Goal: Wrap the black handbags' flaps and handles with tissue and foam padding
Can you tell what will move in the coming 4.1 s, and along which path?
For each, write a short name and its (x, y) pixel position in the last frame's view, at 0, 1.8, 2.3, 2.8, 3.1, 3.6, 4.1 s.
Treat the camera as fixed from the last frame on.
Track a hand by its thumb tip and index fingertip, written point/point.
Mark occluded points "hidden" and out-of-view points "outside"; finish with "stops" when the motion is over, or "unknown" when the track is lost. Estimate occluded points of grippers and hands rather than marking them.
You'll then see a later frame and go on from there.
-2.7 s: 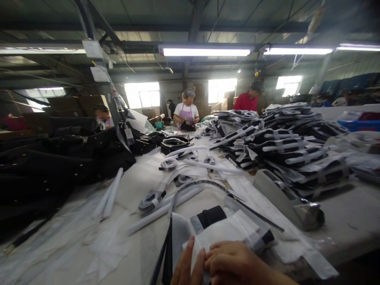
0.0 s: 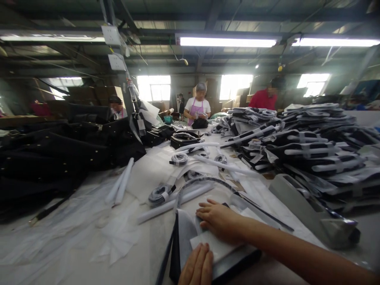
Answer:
black handbag with white foam padding: (217, 241) (215, 236) (216, 234) (217, 233) (220, 235) (223, 237) (224, 239)
translucent white tissue strip: (203, 234) (199, 231) (197, 215) (196, 237) (201, 239) (207, 248) (209, 251)
right hand: (201, 223)/(196, 220) (203, 225)/(192, 229) (194, 215)/(189, 215) (206, 249)/(195, 248) outside/(205, 273) outside outside

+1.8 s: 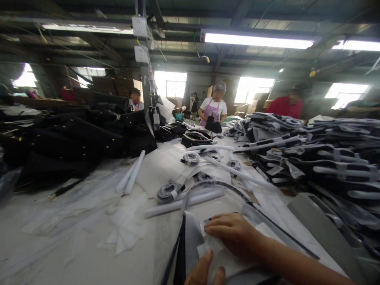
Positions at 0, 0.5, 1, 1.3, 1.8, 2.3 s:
black handbag with white foam padding: (229, 252) (231, 251) (233, 249) (236, 252) (237, 254) (239, 257)
translucent white tissue strip: (211, 241) (211, 225) (210, 250) (213, 252) (218, 263) (221, 267)
right hand: (216, 236)/(204, 239) (208, 224)/(202, 222) (221, 266)/(209, 263) outside outside outside

